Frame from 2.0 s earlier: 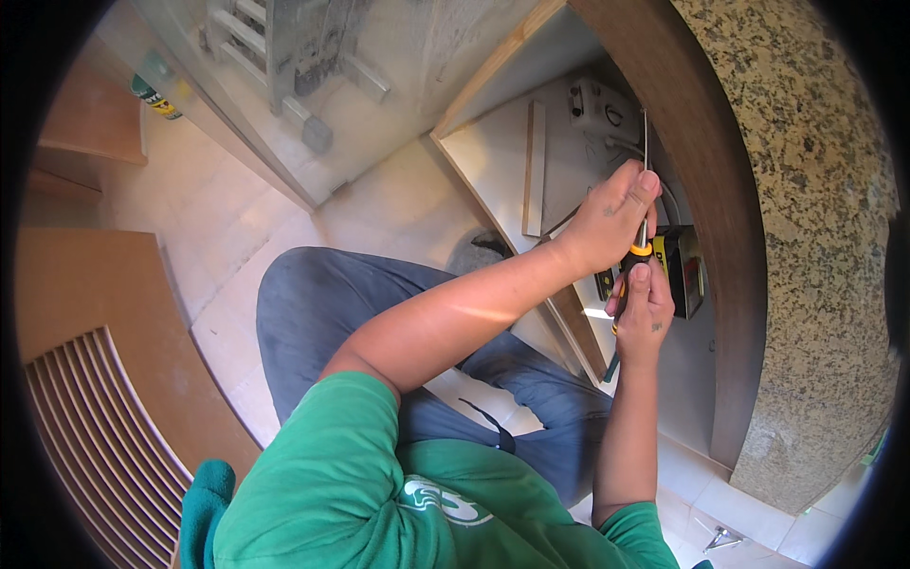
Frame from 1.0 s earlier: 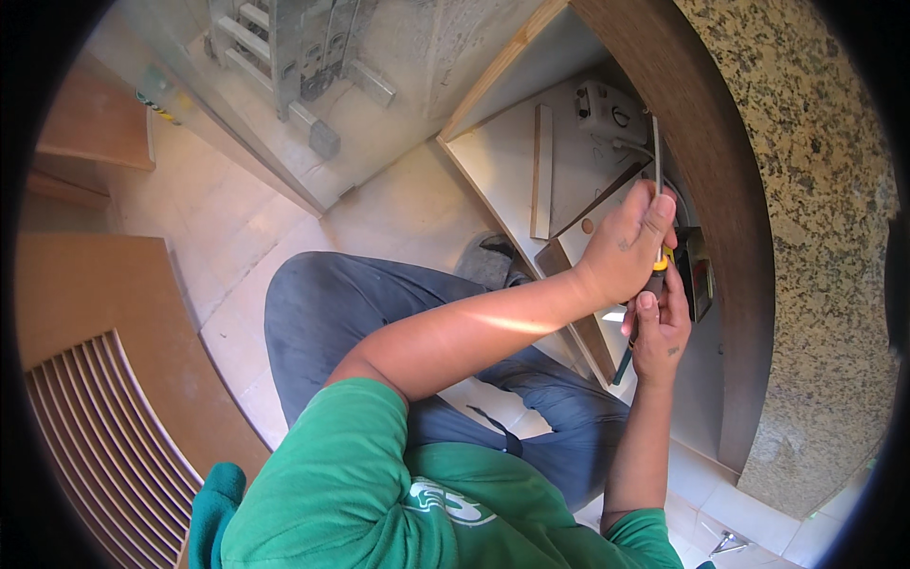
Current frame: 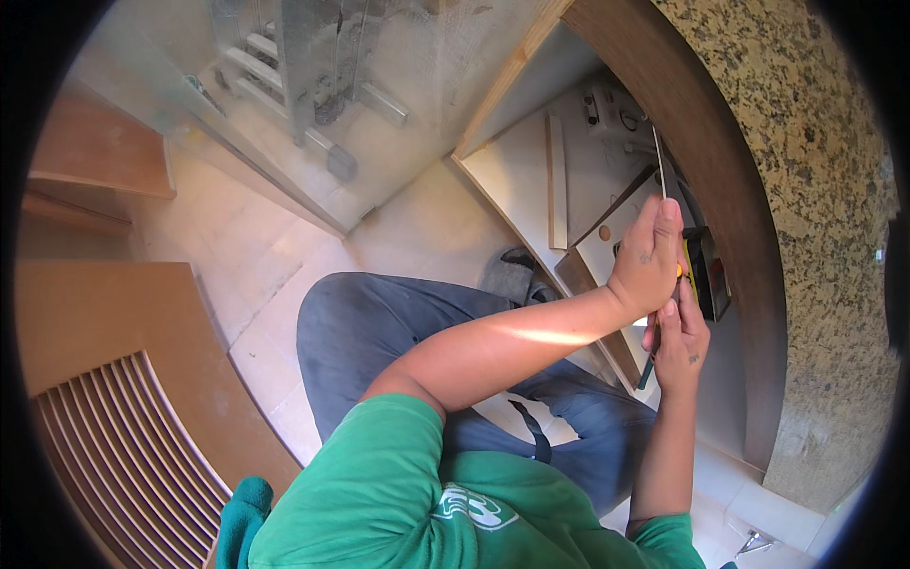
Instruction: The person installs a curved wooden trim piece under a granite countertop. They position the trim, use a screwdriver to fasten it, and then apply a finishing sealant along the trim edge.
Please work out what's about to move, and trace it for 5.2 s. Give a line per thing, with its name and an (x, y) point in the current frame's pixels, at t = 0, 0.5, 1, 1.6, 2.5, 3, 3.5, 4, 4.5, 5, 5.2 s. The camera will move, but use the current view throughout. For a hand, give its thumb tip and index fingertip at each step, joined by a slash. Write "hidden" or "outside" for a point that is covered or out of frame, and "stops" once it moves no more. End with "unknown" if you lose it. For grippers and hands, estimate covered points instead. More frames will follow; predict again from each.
chisel with black and yellow handle: (675, 259) (675, 242) (662, 236) (672, 258) (666, 243) (670, 237) (669, 229) (669, 226) (667, 215) (665, 212) (661, 205)
left hand: (668, 197)/(676, 227) (660, 176)/(673, 209) (643, 165)/(660, 201) (664, 193)/(669, 224) (660, 184)/(664, 214) (659, 169)/(666, 201) (653, 161)/(666, 194) (652, 154)/(665, 190) (644, 141)/(661, 177) (640, 135)/(658, 171) (634, 128)/(653, 167)
right hand: (668, 293)/(671, 263) (670, 277)/(671, 249) (655, 272)/(658, 244) (658, 291)/(662, 262) (655, 279)/(657, 249) (659, 269)/(662, 241) (662, 264)/(662, 237) (661, 260)/(665, 231) (662, 252)/(661, 223) (657, 245)/(654, 216) (653, 242)/(652, 216)

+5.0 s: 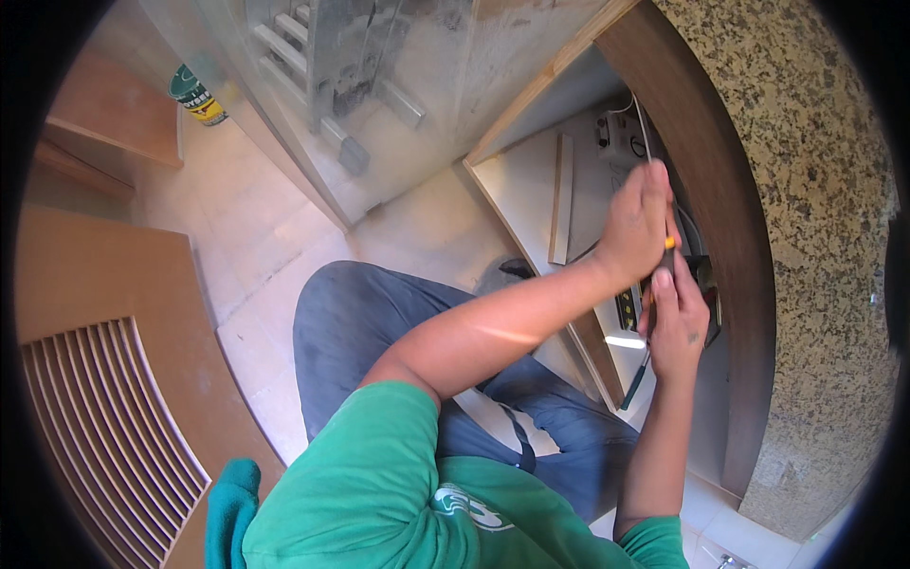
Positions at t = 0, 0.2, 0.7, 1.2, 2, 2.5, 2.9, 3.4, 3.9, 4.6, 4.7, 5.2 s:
chisel with black and yellow handle: (668, 236) (664, 229) (659, 226) (660, 232) (659, 239) (659, 239) (656, 228) (662, 232) (663, 211) (648, 181) (651, 190) (661, 230)
left hand: (653, 161)/(665, 197) (648, 154)/(661, 193) (645, 153)/(658, 193) (650, 164)/(659, 201) (651, 169)/(658, 205) (650, 171)/(658, 206) (648, 161)/(656, 198) (649, 158)/(660, 196) (640, 139)/(658, 177) (615, 103)/(643, 147) (621, 110)/(646, 156) (640, 151)/(660, 190)
right hand: (657, 267)/(656, 239) (654, 264)/(654, 239) (648, 261)/(649, 236) (648, 269)/(644, 248) (645, 272)/(645, 248) (643, 272)/(647, 247) (644, 264)/(648, 238) (651, 264)/(654, 239) (654, 250)/(656, 223) (645, 218)/(645, 192) (643, 227)/(645, 203) (653, 265)/(653, 237)

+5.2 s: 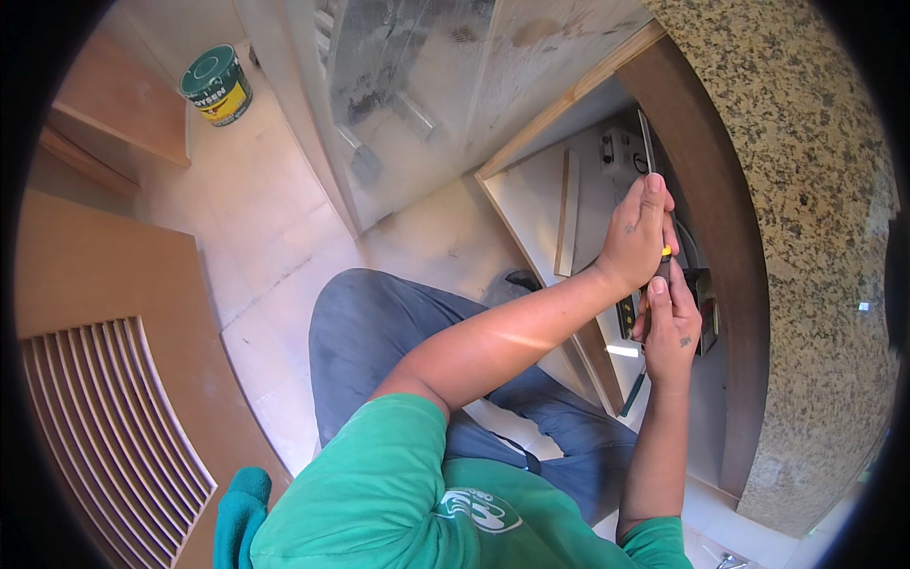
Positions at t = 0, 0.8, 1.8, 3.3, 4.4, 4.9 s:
chisel with black and yellow handle: (665, 245) (657, 235) (656, 232) (645, 202) (584, 374) (566, 399)
left hand: (650, 173)/(665, 208) (646, 167)/(657, 203) (643, 157)/(655, 197) (624, 125)/(639, 165) (602, 86)/(579, 83) (582, 67)/(579, 80)
right hand: (658, 277)/(657, 251) (642, 266)/(647, 241) (643, 262)/(646, 240) (635, 235)/(640, 211) (586, 401)/(580, 385) (564, 424)/(560, 405)

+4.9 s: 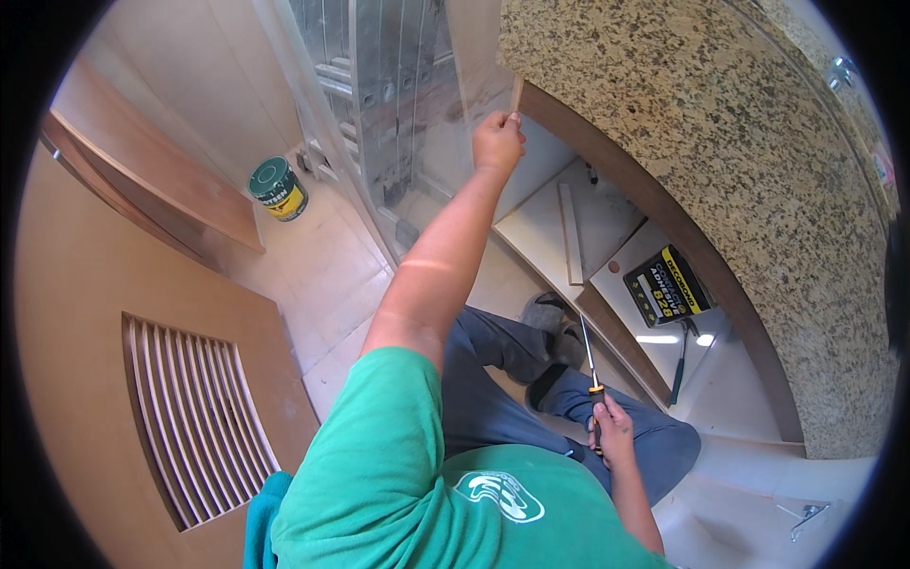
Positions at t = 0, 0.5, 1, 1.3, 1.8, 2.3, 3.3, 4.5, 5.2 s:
left hand: (512, 115)/(516, 125) (510, 114)/(516, 121) (482, 263)/(478, 268) (475, 261)/(469, 261) (472, 266)/(465, 268) (507, 161)/(513, 157) (546, 136)/(550, 136) (559, 153)/(562, 155) (564, 152)/(568, 156)

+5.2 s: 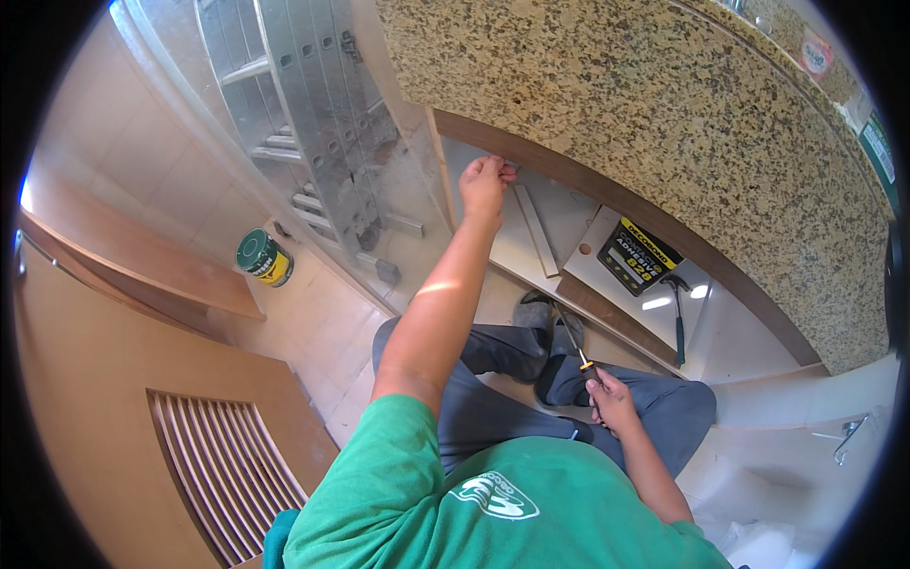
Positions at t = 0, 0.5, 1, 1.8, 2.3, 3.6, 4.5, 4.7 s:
chisel with black and yellow handle: (583, 360) (583, 360) (585, 361) (584, 362) (586, 364) (588, 366) (559, 320) (575, 361)
left hand: (497, 158)/(502, 159) (546, 189)/(550, 195) (605, 206)/(604, 208) (604, 209)/(607, 211) (597, 208)/(602, 210) (727, 526)/(725, 497) (747, 520)/(732, 491) outside/(731, 527)

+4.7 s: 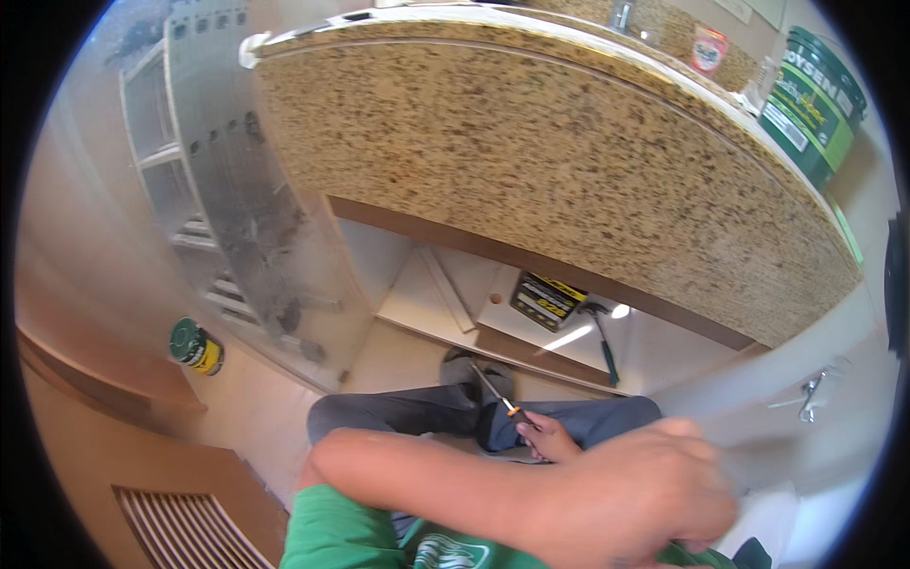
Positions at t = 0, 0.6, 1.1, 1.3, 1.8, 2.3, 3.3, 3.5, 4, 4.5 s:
chisel with black and yellow handle: (509, 407) (514, 404) (516, 403) (516, 404) (516, 404) (515, 404) (513, 405) (515, 406) (516, 404) (534, 375)
left hand: outside/(668, 535) (430, 274)/(437, 285) (342, 217)/(351, 214) (339, 213)/(350, 211) (375, 221)/(382, 218) (396, 229)/(399, 227) (435, 238)/(438, 240) (458, 246)/(461, 246) (485, 255)/(492, 259) (402, 265)/(410, 264)
right hand: (518, 425)/(516, 413) (523, 425)/(520, 413) (525, 425)/(522, 412) (523, 425)/(521, 413) (524, 424)/(522, 411) (523, 424)/(521, 412) (521, 426)/(519, 412) (522, 426)/(520, 412) (523, 425)/(521, 414) (539, 404)/(541, 406)

